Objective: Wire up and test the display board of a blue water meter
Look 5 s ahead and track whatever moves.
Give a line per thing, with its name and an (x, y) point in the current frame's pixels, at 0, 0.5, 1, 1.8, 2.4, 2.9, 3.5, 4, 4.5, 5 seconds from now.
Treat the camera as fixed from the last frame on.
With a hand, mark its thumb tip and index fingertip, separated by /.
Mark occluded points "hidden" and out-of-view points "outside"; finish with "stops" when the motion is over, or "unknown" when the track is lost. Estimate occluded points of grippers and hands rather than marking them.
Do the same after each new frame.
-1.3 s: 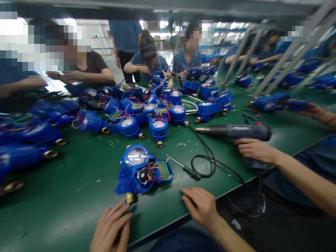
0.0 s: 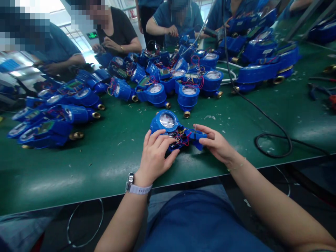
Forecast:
green LCD display board in blue holder: (197, 137) (197, 139) (194, 144) (198, 138) (198, 134) (196, 134) (191, 136) (192, 132) (193, 131) (191, 138)
left hand: (177, 149)/(176, 142) (184, 144)/(184, 135) (181, 148)/(179, 146) (181, 144)/(182, 140) (178, 138)/(178, 141) (181, 141)/(180, 139) (177, 138)/(178, 141) (174, 131)/(176, 131) (173, 134)/(177, 121) (178, 139)/(180, 122)
right hand: (196, 139)/(192, 125) (197, 146)/(194, 129) (194, 157)/(190, 134) (199, 151)/(196, 125) (200, 130)/(194, 121) (198, 139)/(196, 121) (194, 140)/(191, 123) (194, 133)/(189, 118) (196, 139)/(192, 118) (187, 139)/(177, 122)

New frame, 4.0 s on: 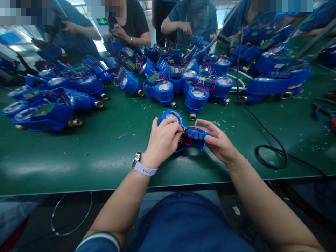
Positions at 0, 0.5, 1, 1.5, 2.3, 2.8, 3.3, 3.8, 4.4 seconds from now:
green LCD display board in blue holder: (198, 136) (200, 134) (198, 141) (195, 146) (196, 146) (196, 146) (196, 146) (196, 146) (194, 148)
left hand: (180, 131)/(182, 133) (179, 135)/(185, 123) (183, 140)/(189, 124) (182, 146)/(182, 134) (185, 141)/(187, 140) (171, 143)/(177, 141) (182, 150)/(182, 142) (182, 150)/(181, 146) (178, 149)/(180, 149)
right hand: (202, 137)/(197, 121) (203, 144)/(200, 121) (192, 142)/(186, 123) (190, 144)/(185, 140) (195, 139)/(191, 137) (195, 135)/(193, 139) (200, 138)/(194, 137) (198, 142)/(193, 141) (190, 148)/(187, 148)

